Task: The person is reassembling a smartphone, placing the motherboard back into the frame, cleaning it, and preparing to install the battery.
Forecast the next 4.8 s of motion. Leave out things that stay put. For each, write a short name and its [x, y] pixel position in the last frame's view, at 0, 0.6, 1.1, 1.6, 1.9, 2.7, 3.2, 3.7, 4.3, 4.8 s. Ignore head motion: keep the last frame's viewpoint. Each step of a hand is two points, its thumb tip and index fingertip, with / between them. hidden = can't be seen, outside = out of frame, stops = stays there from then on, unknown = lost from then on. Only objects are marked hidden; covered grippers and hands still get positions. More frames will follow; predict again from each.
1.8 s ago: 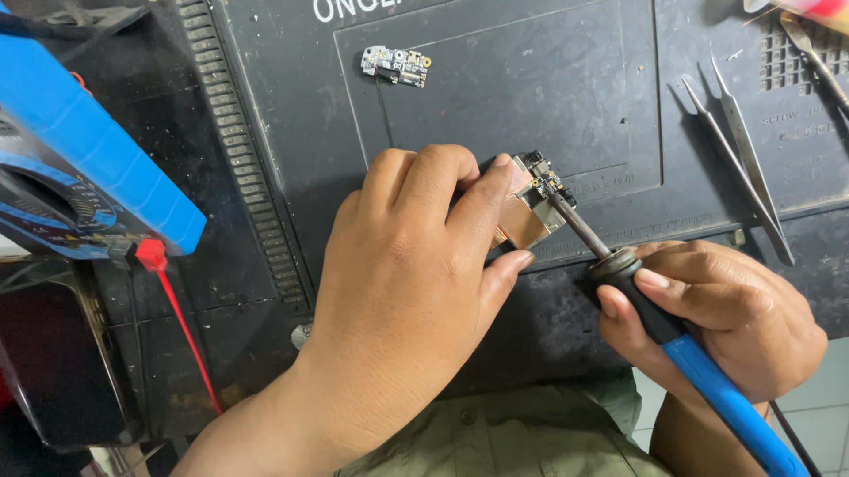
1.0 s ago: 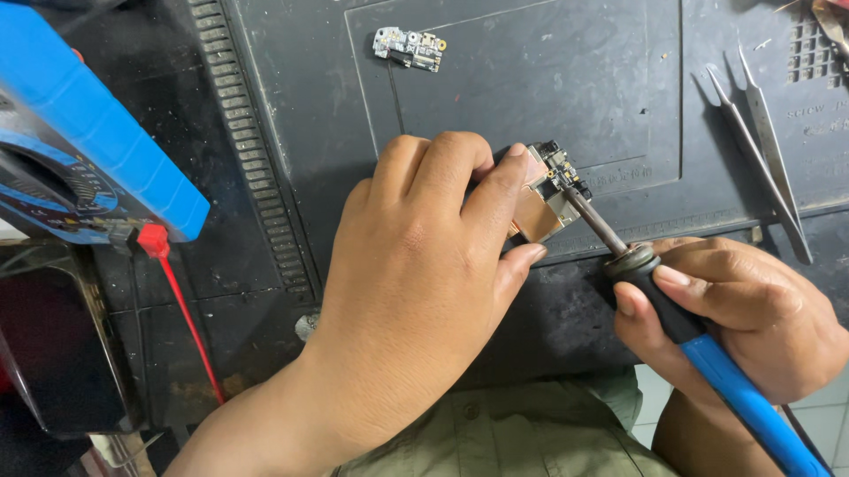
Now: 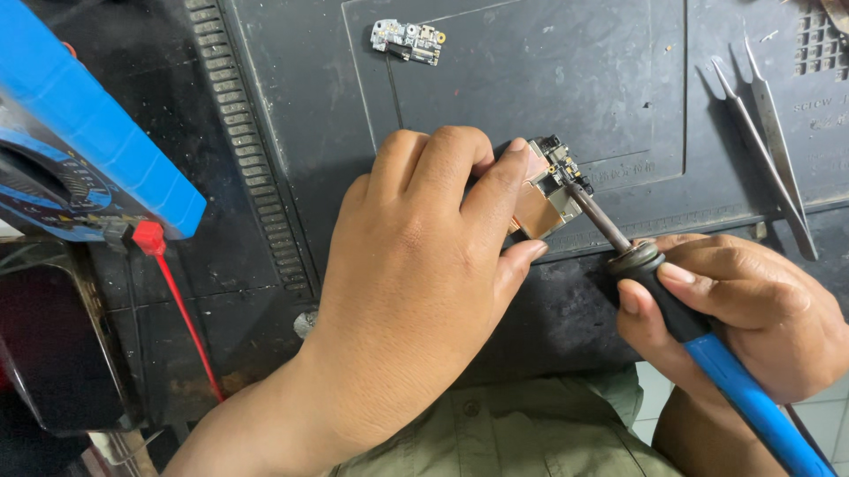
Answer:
blue-handled soldering iron: [696, 334] [695, 337] [696, 339] [699, 339] [698, 339] [698, 343] [765, 363] [781, 357] [738, 344] [725, 337]
left hand: [528, 261]/[524, 160] [526, 261]/[522, 160] [528, 262]/[520, 162] [525, 261]/[523, 163] [526, 263]/[524, 162] [528, 265]/[519, 162] [526, 257]/[530, 175] [526, 257]/[531, 184] [519, 249]/[518, 193] [520, 237]/[514, 196]
right hand: [634, 294]/[675, 280] [634, 297]/[675, 285] [635, 301]/[680, 284] [637, 302]/[669, 275] [634, 305]/[672, 277] [635, 303]/[659, 277] [717, 311]/[755, 308] [738, 306]/[766, 295] [666, 299]/[709, 293] [654, 298]/[686, 289]

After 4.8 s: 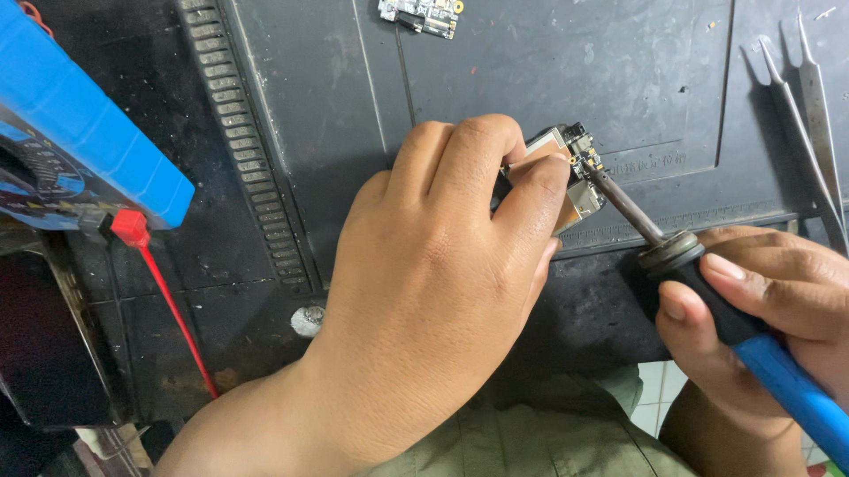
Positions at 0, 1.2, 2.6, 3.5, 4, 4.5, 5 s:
blue-handled soldering iron: [749, 337] [747, 341] [746, 345] [746, 345] [745, 347] [741, 351] [742, 354]
left hand: [539, 227]/[538, 183] [538, 243]/[544, 178] stops
right hand: [674, 293]/[709, 285] [674, 297]/[701, 292] [674, 304]/[702, 294] [675, 307]/[704, 296] [673, 311]/[712, 276] [672, 310]/[700, 298] [669, 305]/[702, 309]

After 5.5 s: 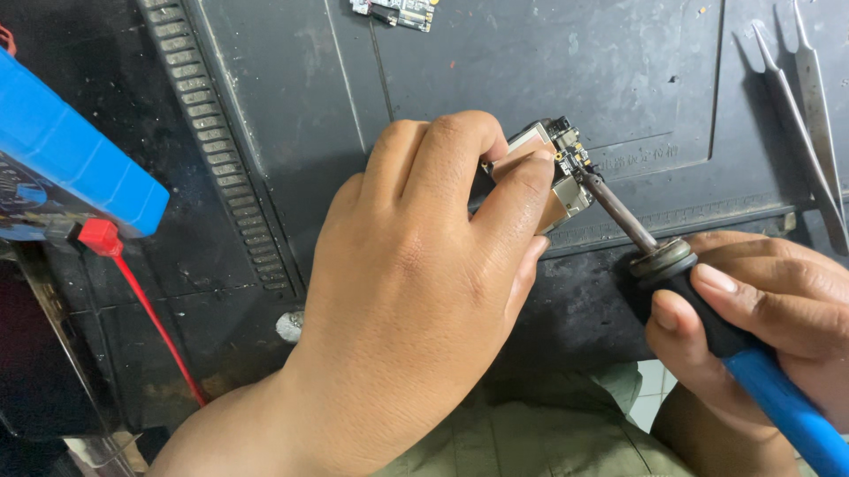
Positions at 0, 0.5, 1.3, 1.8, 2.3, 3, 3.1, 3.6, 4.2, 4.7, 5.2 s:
phone motherboard with copper shields: [543, 175] [543, 176] [631, 167] [573, 175] [493, 155] [524, 161] [532, 164] [554, 186] [595, 254] [603, 400] hidden
blue-handled soldering iron: [740, 350] [736, 352] outside outside hidden outside outside outside hidden hidden hidden
metal tweezers: [805, 127] [805, 127] [805, 127] [805, 127] [805, 127] [805, 127] [805, 127] [805, 127] [805, 127] outside outside
left hand: [523, 243]/[530, 170] [527, 242]/[530, 170] [569, 235]/[640, 156] [519, 236]/[571, 136] [469, 229]/[462, 125] [486, 218]/[522, 129] [493, 223]/[527, 142] [512, 243]/[544, 161] [566, 296]/[582, 252] unknown
right hand: [666, 298]/[703, 298] [661, 307]/[701, 288] outside outside unknown

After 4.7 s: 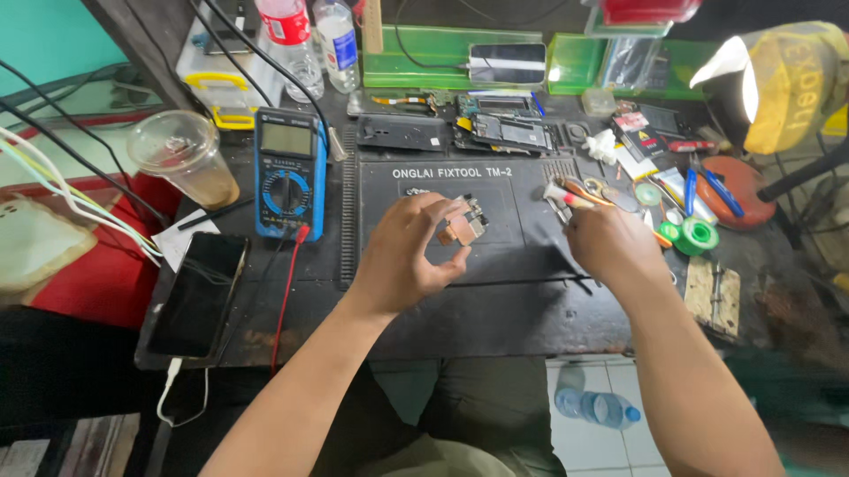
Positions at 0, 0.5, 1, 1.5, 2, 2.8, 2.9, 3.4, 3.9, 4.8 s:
phone motherboard with copper shields: [462, 221] [483, 144] [484, 155] [458, 158] [455, 158] [458, 156] [459, 156] [463, 156] [460, 156] [477, 167]
metal tweezers: [568, 223] [523, 154] [528, 162] [522, 158] [509, 172] [505, 172] [505, 172] [507, 170] [500, 176] [520, 171]
left hand: [466, 253]/[462, 208] [481, 179]/[466, 142] [493, 185]/[468, 139] [462, 164]/[440, 199] [458, 164]/[456, 192] [460, 163]/[455, 191] [461, 162]/[453, 193] [467, 165]/[467, 171] [463, 164]/[466, 185] [478, 172]/[474, 198]
right hand: [571, 240]/[581, 246] [532, 156]/[518, 158] [502, 176]/[510, 191] [527, 177]/[532, 173] [508, 183]/[516, 181] [506, 186]/[514, 182] [506, 185]/[514, 181] [506, 184]/[514, 180] [496, 188]/[506, 184] [506, 182]/[501, 182]

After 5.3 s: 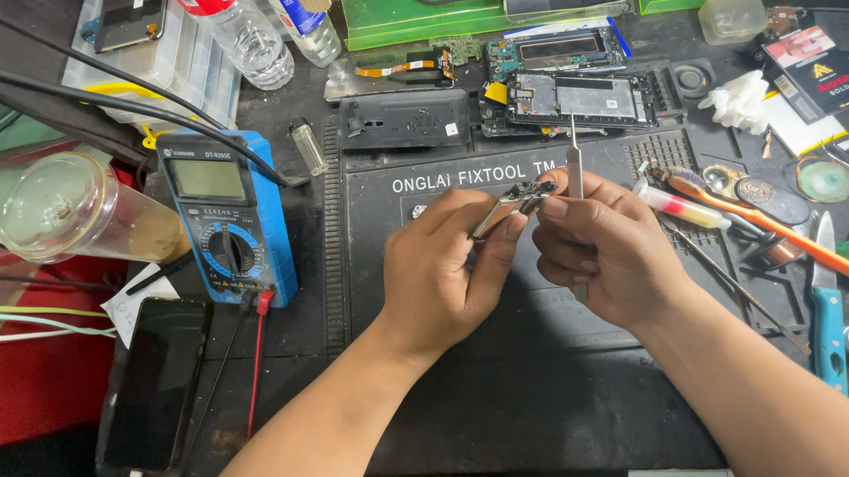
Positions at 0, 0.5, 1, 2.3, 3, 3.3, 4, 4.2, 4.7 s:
phone motherboard with copper shields: [511, 208] [510, 206] [515, 215] [472, 176] [488, 190] [508, 185] [495, 190] [504, 194] [495, 191]
metal tweezers: [576, 188] [571, 187] [569, 185] [581, 259] stops
crumpled white tissue: [736, 101] [736, 101] [736, 101] [738, 102] [553, 171] [549, 184] [586, 159] [547, 190] [535, 193]
left hand: [514, 229]/[514, 222] [511, 228]/[517, 219] [517, 231]/[508, 231] [474, 197]/[474, 199] [483, 206]/[496, 202] [520, 226]/[515, 176] [490, 211]/[492, 222] [512, 221]/[516, 189] [499, 214]/[512, 196]
right hand: [553, 214]/[552, 203] [550, 213]/[565, 222] [551, 215]/[547, 203] [717, 104]/[745, 80] [580, 193]/[565, 173] [550, 214]/[567, 171] [604, 153]/[607, 138] [537, 210]/[538, 176] [537, 213]/[542, 155]

